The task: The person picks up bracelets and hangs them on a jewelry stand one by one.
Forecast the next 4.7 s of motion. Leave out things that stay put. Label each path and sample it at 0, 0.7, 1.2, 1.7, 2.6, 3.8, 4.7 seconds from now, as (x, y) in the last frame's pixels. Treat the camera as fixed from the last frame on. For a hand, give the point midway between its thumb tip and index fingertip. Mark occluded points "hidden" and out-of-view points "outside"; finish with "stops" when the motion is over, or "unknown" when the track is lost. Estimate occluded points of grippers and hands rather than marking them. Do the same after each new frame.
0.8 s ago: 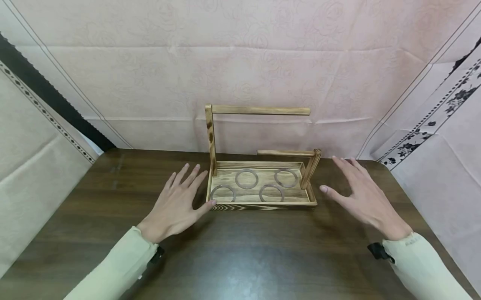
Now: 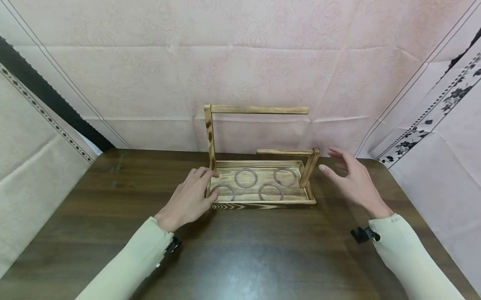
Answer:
left hand: (217, 183) (231, 178) (243, 175) (256, 173) (269, 174) (285, 177) (290, 180)
right hand: (323, 157) (316, 151) (311, 154) stops

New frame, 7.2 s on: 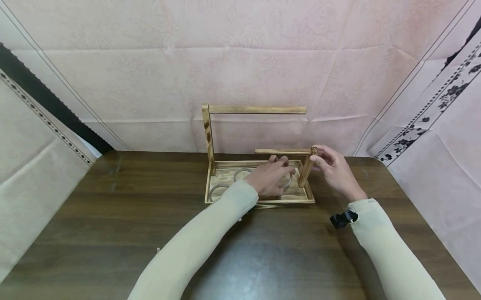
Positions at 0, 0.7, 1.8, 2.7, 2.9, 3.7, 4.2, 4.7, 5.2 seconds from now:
pale lilac bangle bracelet: (283, 180) (278, 181) (273, 183) (267, 182) (264, 181) (258, 177) (256, 172) (256, 166) (255, 161)
left hand: (288, 182) (283, 185) (278, 186) (271, 184) (269, 183) (262, 178) (260, 174) (260, 168) (260, 162)

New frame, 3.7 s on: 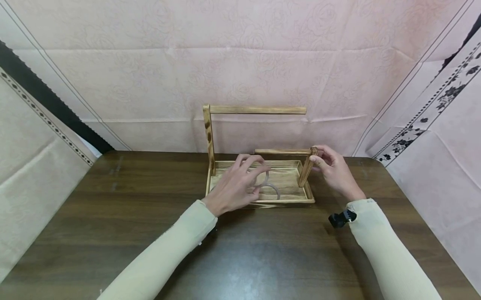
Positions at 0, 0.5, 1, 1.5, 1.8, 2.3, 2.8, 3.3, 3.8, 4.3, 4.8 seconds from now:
pale lilac bangle bracelet: (259, 177) (256, 172) (256, 166) (256, 161) (255, 159) (258, 156) (263, 156) (266, 156) (269, 156) (272, 157) (275, 158)
left hand: (263, 178) (260, 174) (261, 168) (260, 162) (259, 160) (263, 158) (266, 159) (270, 159) (273, 159) (276, 159) (279, 159)

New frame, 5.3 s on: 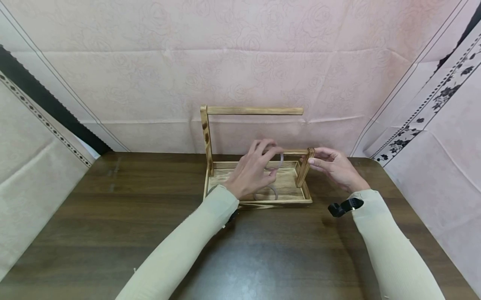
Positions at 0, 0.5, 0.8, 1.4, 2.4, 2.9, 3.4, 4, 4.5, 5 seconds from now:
pale lilac bangle bracelet: (274, 159) (279, 161) (282, 162) (287, 162) (293, 161) (295, 160) stops
left hand: (278, 161) (284, 163) (287, 164) (292, 164) (298, 163) (299, 162) (299, 161) (295, 162) (287, 168) (283, 175)

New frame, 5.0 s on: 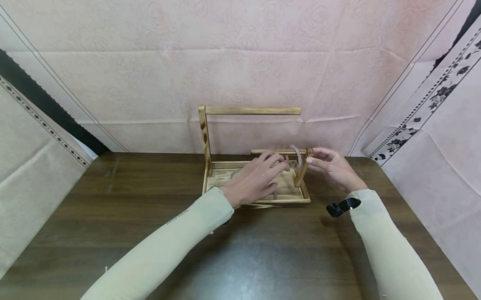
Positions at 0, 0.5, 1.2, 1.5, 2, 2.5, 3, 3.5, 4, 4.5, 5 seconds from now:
left hand: (281, 175) (275, 182) (270, 188) (270, 191) (269, 192) (266, 193) (270, 195) (270, 195) (270, 194) (270, 193) (271, 188)

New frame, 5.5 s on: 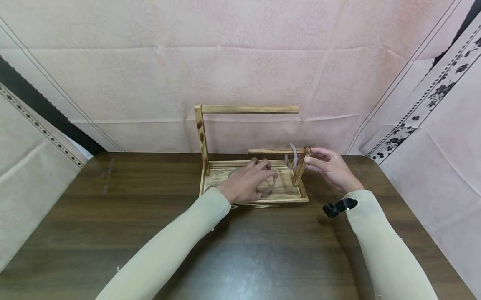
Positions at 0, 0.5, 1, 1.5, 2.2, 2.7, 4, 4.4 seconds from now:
dusty pink bangle bracelet: (264, 183) (263, 182) (262, 184) (258, 183) (251, 180) (248, 175) (248, 164) (250, 163)
left hand: (267, 186) (267, 184) (267, 185) (262, 186) (256, 184) (249, 177) (251, 165) (253, 165)

